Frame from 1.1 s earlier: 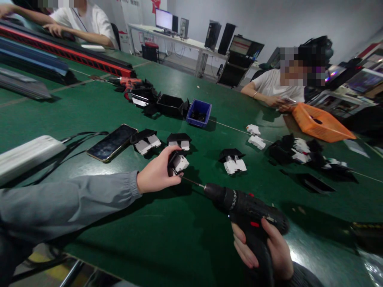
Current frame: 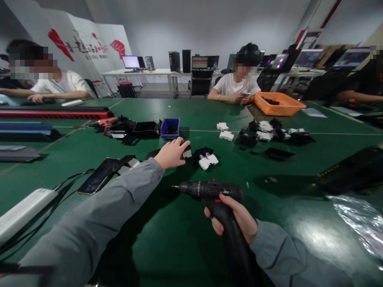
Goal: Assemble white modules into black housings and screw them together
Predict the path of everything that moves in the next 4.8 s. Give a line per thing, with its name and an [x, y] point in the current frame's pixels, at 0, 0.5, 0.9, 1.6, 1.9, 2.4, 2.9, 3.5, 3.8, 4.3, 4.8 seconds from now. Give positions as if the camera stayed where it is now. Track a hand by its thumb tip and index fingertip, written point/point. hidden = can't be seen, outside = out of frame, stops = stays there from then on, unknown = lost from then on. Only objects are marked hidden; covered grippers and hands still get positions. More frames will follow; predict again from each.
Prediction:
black cordless drill: [217, 199] [218, 199] [228, 189] [252, 181] [252, 180] [260, 184] stops
white module: [187, 154] [186, 155] [170, 155] stops
black plastic housing: [203, 153] [203, 153] [203, 153] [203, 153] [203, 153] [203, 153] [193, 161] [166, 181] [165, 181] [158, 174] [165, 190]
white module: [208, 161] [208, 161] [208, 161] [208, 161] [208, 161] [208, 161] [197, 167] [181, 189] [186, 189] [179, 195] [178, 193]
left hand: [183, 159]/[190, 143] [181, 162]/[187, 147] [161, 193]/[166, 193] [162, 199]/[167, 200] [163, 200]/[167, 200] [164, 200]/[168, 200] [164, 197]/[169, 198] [161, 184]/[165, 173] [159, 182]/[164, 170] [156, 174]/[161, 166] [164, 190]/[169, 175]
right hand: [218, 193]/[207, 216] [219, 192]/[208, 216] [226, 185]/[219, 192] [249, 183]/[261, 197] [251, 183]/[265, 193] [204, 165]/[216, 153] [190, 169]/[196, 156] [175, 204]/[173, 177] [184, 203]/[185, 184] [177, 207]/[182, 192] [171, 206]/[178, 189]

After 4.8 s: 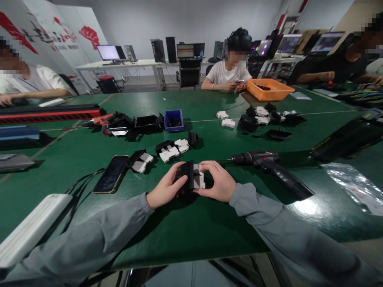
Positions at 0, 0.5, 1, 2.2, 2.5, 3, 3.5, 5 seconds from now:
black plastic housing: [185, 178] [186, 192] [188, 182] [186, 186] [187, 186] [188, 192] [190, 194] [191, 195]
white module: [198, 178] [191, 194] [180, 181] [189, 185] [190, 186] [196, 192] [198, 194] [198, 195]
small black clip: hidden hidden [223, 166] [222, 161] [213, 177] [201, 194] hidden hidden
left hand: [188, 176]/[186, 163] [194, 198]/[195, 179] [183, 175]/[193, 173] [188, 194]/[193, 183] [190, 195]/[194, 182] [200, 209]/[195, 174] stops
right hand: [197, 189]/[201, 174] [195, 214]/[192, 185] [228, 166]/[222, 163] [224, 157]/[226, 166] [214, 175]/[215, 181] [200, 196]/[204, 198] [199, 202]/[210, 210] [201, 202]/[207, 208]

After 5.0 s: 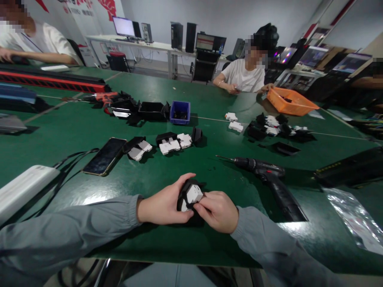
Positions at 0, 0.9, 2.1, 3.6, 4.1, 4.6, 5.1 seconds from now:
black plastic housing: [186, 195] [187, 194] [177, 169] [178, 172] [178, 172] [179, 172] [182, 178]
white module: [193, 196] [193, 200] [179, 168] [181, 171] [181, 171] [186, 173] [189, 180]
left hand: [191, 213]/[196, 174] [189, 213]/[197, 174] [182, 172]/[184, 164] [183, 175]/[186, 163] [184, 176]/[186, 163] [187, 184]/[188, 163] [188, 191]/[191, 164]
right hand: [195, 204]/[200, 212] [193, 209]/[202, 218] [211, 171]/[211, 172] [223, 160]/[226, 163] [217, 167]/[218, 165] [195, 187]/[195, 186] [191, 190]/[195, 188]

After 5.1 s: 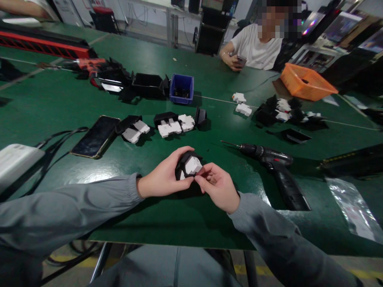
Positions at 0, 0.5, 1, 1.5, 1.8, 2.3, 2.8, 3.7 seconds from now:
black plastic housing: [184, 165] [184, 167] [183, 168] [180, 161] [182, 164] [184, 164] [185, 150] [189, 159]
white module: [191, 167] [192, 169] [191, 170] [188, 163] [189, 166] [191, 166] [191, 152] [194, 162]
left hand: [191, 179]/[194, 150] [191, 182]/[196, 151] [192, 184]/[196, 151] [192, 176]/[191, 148] [190, 178]/[194, 150] [191, 179]/[195, 150] [192, 162]/[192, 137] [191, 174]/[198, 142]
right hand: [195, 178]/[198, 176] [195, 179]/[196, 186] [201, 177]/[199, 179] [216, 152]/[214, 153] [216, 154]/[214, 151] [216, 149]/[214, 148] [206, 164]/[204, 163] [199, 176]/[193, 176]

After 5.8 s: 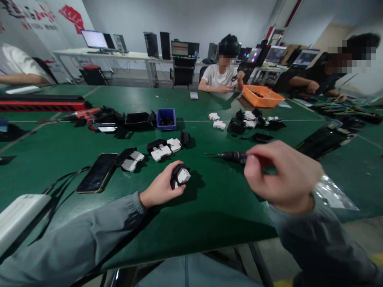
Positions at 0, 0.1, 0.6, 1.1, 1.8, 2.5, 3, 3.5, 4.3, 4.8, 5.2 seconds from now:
black cordless drill: [244, 158] [244, 158] [252, 162] [272, 143] [222, 168] [224, 169] [226, 171] [225, 173] [241, 155] [246, 152] [247, 152]
black plastic housing: [178, 175] [177, 174] [175, 174] [161, 162] [157, 156] [158, 156] [158, 157] [159, 159] [171, 172] [208, 169] [216, 140]
white module: [183, 176] [183, 176] [182, 174] [168, 161] [163, 159] [163, 159] [164, 159] [166, 160] [176, 175] [207, 181] [215, 144]
left hand: [183, 186]/[182, 162] [183, 186]/[182, 163] [183, 184]/[182, 162] [172, 167]/[167, 154] [167, 163]/[159, 149] [167, 165]/[159, 147] [168, 165]/[160, 148] [169, 166]/[160, 148] [175, 182]/[174, 160] [201, 184]/[214, 167] [214, 152]/[217, 137]

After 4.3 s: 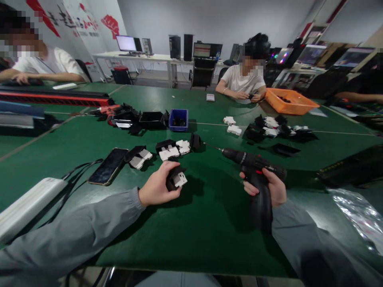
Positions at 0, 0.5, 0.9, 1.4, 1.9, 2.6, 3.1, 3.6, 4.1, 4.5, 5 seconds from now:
black cordless drill: [256, 168] [264, 164] [264, 165] [266, 165] stops
black plastic housing: [195, 142] [195, 142] [195, 142] [195, 142] [195, 142] [195, 142] [201, 166] [203, 165] [206, 170] [203, 175] [199, 186]
white module: [183, 147] [183, 147] [183, 147] [183, 147] [183, 147] [183, 147] [183, 147] [190, 151] [186, 181] [187, 180] [185, 183]
black plastic housing: [174, 178] [215, 180] [228, 147] [219, 136] stops
white module: [180, 180] [214, 191] [227, 151] [222, 151] stops
left hand: [179, 187]/[179, 164] [206, 194]/[223, 178] [225, 160]/[230, 144] [197, 234]/[210, 233] [196, 237]/[204, 237] [195, 238]/[203, 235] [190, 180]/[195, 177] [194, 157]/[195, 150] [188, 191]/[192, 173] [190, 191]/[191, 170] [189, 191]/[191, 168]
right hand: [261, 169]/[246, 169] [269, 157]/[257, 157] [271, 157]/[260, 157] [272, 160]/[261, 160] unknown

